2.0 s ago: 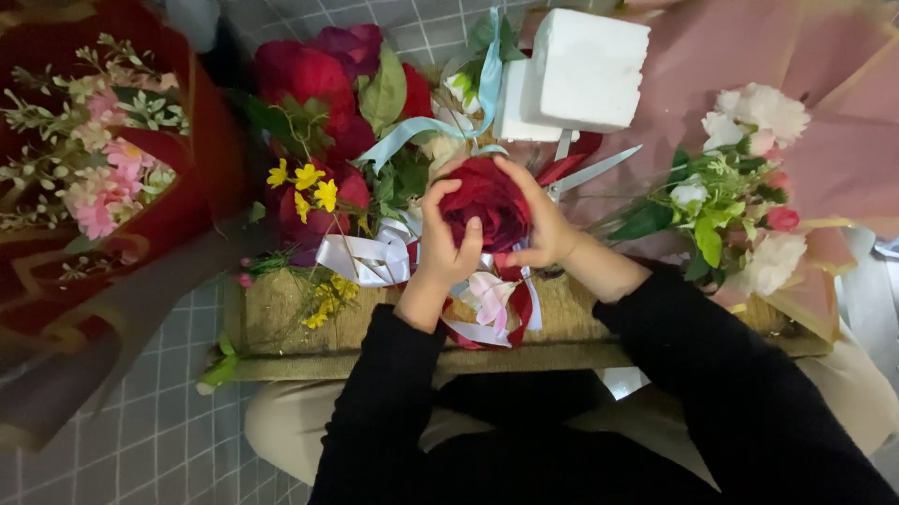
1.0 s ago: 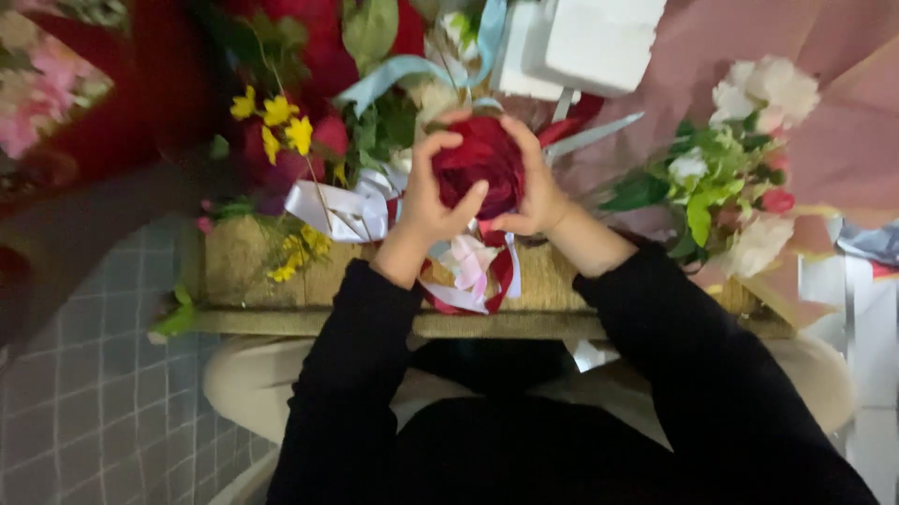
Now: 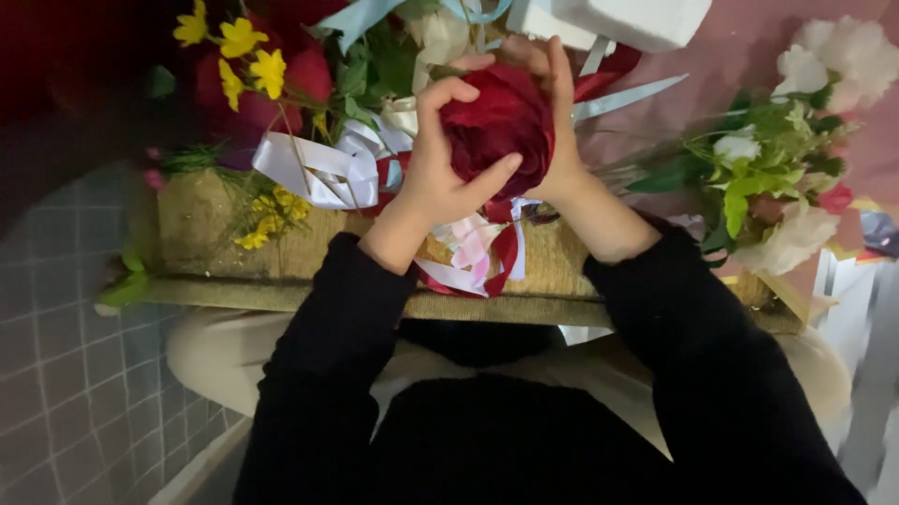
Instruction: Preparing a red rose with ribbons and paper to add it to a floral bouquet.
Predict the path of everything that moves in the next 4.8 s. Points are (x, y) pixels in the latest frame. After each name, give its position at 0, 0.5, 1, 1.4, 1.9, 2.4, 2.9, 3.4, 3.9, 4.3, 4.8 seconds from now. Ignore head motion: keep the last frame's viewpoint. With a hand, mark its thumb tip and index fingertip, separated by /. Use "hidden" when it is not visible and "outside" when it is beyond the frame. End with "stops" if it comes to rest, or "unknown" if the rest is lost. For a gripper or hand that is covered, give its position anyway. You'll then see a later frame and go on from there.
red rose: (496, 129) (518, 138) (493, 144) (500, 143) (513, 146) (506, 144) (499, 158) (499, 167) (506, 171) stops
left hand: (516, 162)/(472, 91) (556, 236)/(536, 132) (535, 166)/(488, 137) (548, 182)/(492, 108) (549, 184)/(532, 96) (544, 163)/(517, 110) (512, 128)/(511, 102) (500, 149)/(504, 123) (502, 159)/(509, 138) (496, 107)/(510, 118) (504, 112)/(509, 119)
right hand: (470, 153)/(554, 45) (493, 125)/(554, 89) (474, 159)/(482, 130) (480, 182)/(478, 118) (492, 189)/(503, 123) (505, 167)/(506, 129) (517, 140)/(516, 92) (517, 148)/(512, 112) (544, 114)/(530, 99) (529, 140)/(521, 99) (530, 127)/(513, 105)

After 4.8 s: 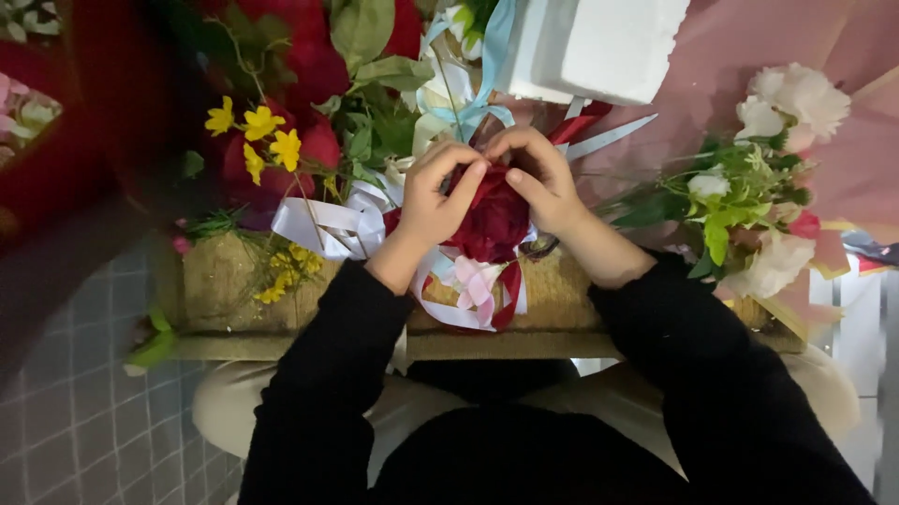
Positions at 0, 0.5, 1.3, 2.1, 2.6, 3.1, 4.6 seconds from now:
red rose: (490, 213) (487, 207) (488, 196) (484, 199) (486, 197) (485, 192) (485, 180)
left hand: (483, 161)/(488, 166) (462, 143)/(470, 155) (511, 192)/(497, 146) (492, 189)/(487, 137) (492, 198)/(485, 148) (473, 184)/(477, 153) (463, 173)/(461, 167)
right hand: (507, 172)/(491, 154) (485, 191)/(474, 156) (496, 183)/(509, 125) (487, 169)/(483, 143) (500, 154)/(485, 142) (502, 159)/(488, 139) (462, 211)/(498, 162)

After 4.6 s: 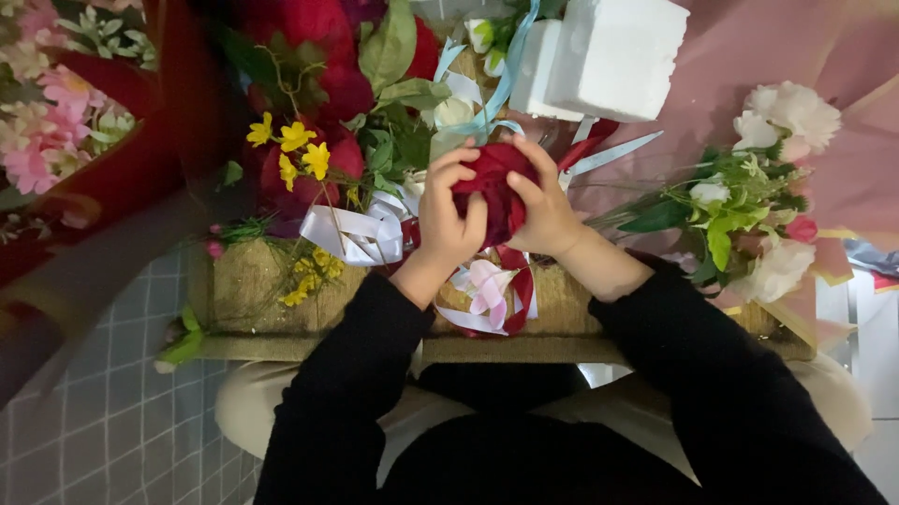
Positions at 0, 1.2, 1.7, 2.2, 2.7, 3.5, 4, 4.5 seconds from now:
left hand: (474, 183)/(473, 177) (495, 211)/(504, 143) (501, 204)/(518, 170) (503, 235)/(537, 179) (520, 208)/(470, 128) (520, 212)/(501, 170) (490, 177)/(462, 144) (512, 205)/(481, 138)
right hand: (473, 220)/(507, 172) (478, 217)/(517, 162) (476, 221)/(521, 133) (495, 237)/(480, 173) (476, 218)/(500, 152) (500, 202)/(480, 167) (475, 227)/(532, 141) (479, 236)/(509, 137)

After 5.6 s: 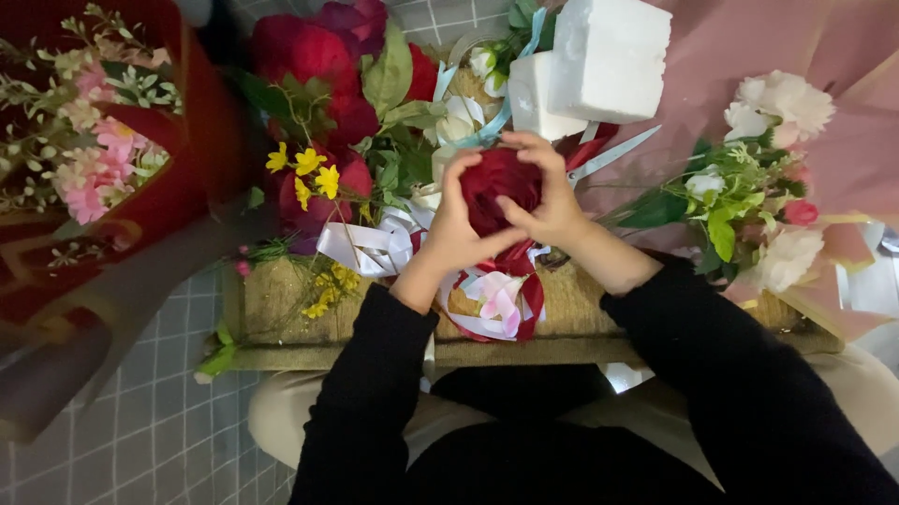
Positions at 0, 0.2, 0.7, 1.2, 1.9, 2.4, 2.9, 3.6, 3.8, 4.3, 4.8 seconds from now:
left hand: (529, 230)/(482, 154) (530, 233)/(492, 161) (516, 215)/(484, 160) (488, 211)/(465, 167) (487, 211)/(464, 167) (490, 211)/(467, 168) (512, 213)/(469, 151) (506, 210)/(474, 158) (505, 209)/(473, 157) (506, 211)/(478, 159) (518, 240)/(490, 162)
right hand: (499, 192)/(518, 154) (491, 194)/(519, 148) (502, 195)/(514, 153) (490, 214)/(507, 161) (489, 209)/(504, 162) (492, 209)/(503, 164) (487, 208)/(502, 165) (510, 187)/(512, 161) (510, 186)/(512, 164) (497, 192)/(513, 166) (520, 180)/(507, 161)

